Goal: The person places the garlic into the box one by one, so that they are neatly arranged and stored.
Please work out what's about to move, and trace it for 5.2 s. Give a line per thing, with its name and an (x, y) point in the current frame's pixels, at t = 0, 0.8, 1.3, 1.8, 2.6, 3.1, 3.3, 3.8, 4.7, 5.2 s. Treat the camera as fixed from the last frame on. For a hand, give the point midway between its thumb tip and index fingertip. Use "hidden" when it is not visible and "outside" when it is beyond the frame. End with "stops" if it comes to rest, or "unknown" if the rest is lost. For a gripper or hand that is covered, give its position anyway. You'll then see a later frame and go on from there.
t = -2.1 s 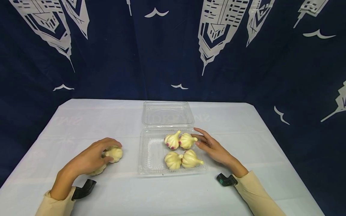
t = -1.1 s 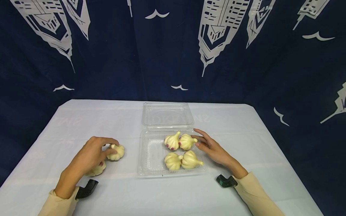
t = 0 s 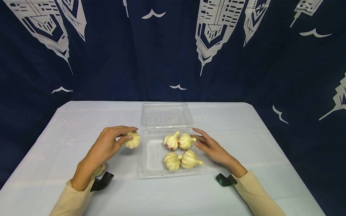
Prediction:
white garlic bulb: (132, 140) (152, 140) (153, 143) (152, 142) stops
left hand: (138, 134) (157, 135) (159, 138) (155, 133) (151, 131) (149, 130) (144, 128) (131, 130) (109, 157) (109, 165)

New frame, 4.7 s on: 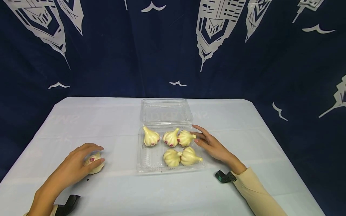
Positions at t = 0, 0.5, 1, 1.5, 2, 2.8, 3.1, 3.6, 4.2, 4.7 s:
white garlic bulb with purple marks: (95, 163) (94, 166) (100, 160) (110, 155) (123, 149) (136, 147) (141, 148) (148, 150) (153, 154) (153, 157)
left hand: (108, 154) (108, 162) (114, 157) (122, 153) (134, 149) (147, 147) (151, 147) (158, 149) (162, 153) (161, 155)

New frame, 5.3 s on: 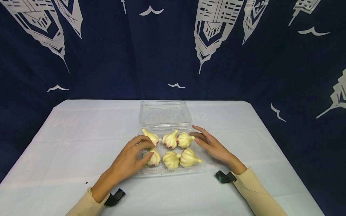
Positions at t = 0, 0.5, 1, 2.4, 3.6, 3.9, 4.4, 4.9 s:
white garlic bulb with purple marks: (153, 158) (147, 153) stops
clear plastic clamshell box: (168, 138) (168, 138) (167, 138) (168, 132) (168, 147) (167, 145) stops
left hand: (157, 150) (139, 125) (141, 122) (140, 116) (141, 154) stops
right hand: (198, 133) (199, 127) (195, 120) (200, 113) (208, 146) (204, 150) stops

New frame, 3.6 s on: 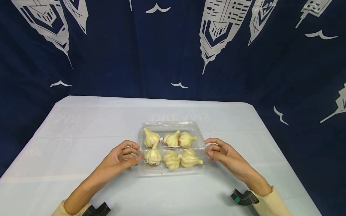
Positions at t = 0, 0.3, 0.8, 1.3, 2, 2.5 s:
right hand: (210, 147) (207, 150) (205, 151) stops

